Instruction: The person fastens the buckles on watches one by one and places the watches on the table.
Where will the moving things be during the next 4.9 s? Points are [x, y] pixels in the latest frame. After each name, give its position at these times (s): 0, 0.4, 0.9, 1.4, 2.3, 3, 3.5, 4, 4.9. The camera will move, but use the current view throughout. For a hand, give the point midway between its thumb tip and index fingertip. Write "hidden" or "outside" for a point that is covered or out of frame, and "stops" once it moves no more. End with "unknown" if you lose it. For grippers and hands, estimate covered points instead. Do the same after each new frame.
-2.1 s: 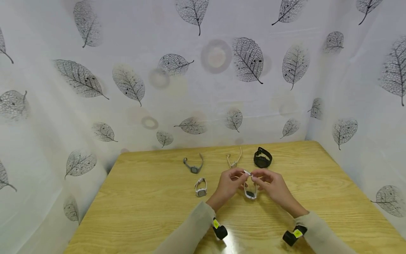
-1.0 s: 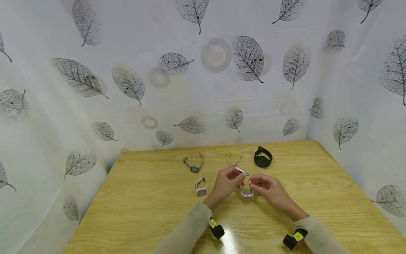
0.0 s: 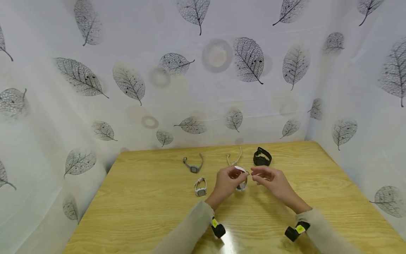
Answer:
right hand: [252, 174] [245, 167] [242, 168] [246, 166] [246, 166] [245, 168] [245, 169] [244, 174] [246, 178]

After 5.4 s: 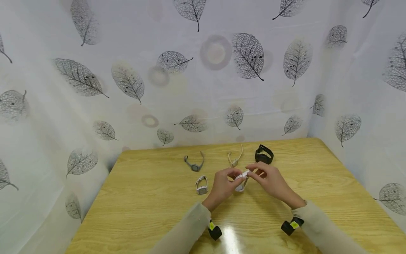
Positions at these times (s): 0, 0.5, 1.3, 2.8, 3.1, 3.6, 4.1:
left hand: [245, 177] [244, 177] [243, 174] [243, 174] [239, 169] stops

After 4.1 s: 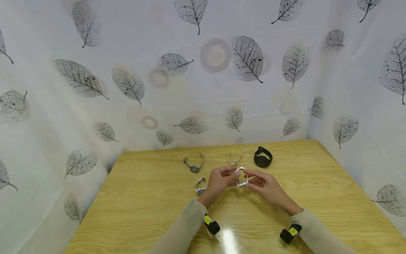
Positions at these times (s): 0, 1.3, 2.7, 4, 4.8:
left hand: [239, 171] [240, 178] [241, 183] [236, 169] [232, 161]
right hand: [245, 179] [246, 178] [245, 180] [248, 175] [243, 162]

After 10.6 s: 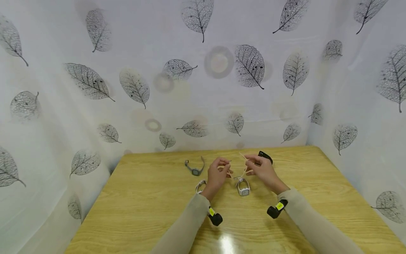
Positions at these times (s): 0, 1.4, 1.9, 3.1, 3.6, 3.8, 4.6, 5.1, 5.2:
right hand: [245, 159] [242, 160] [239, 161] [238, 168] [237, 166] [237, 166] [236, 168] [238, 162] [238, 160]

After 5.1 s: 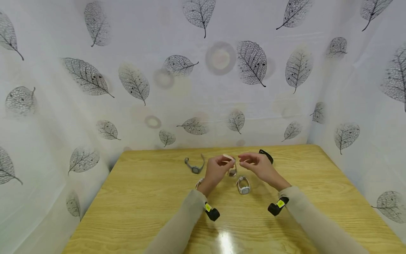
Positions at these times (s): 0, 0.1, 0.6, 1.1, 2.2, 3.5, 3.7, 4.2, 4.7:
right hand: [239, 160] [239, 158] [230, 158] [231, 158] [237, 156] [235, 157] stops

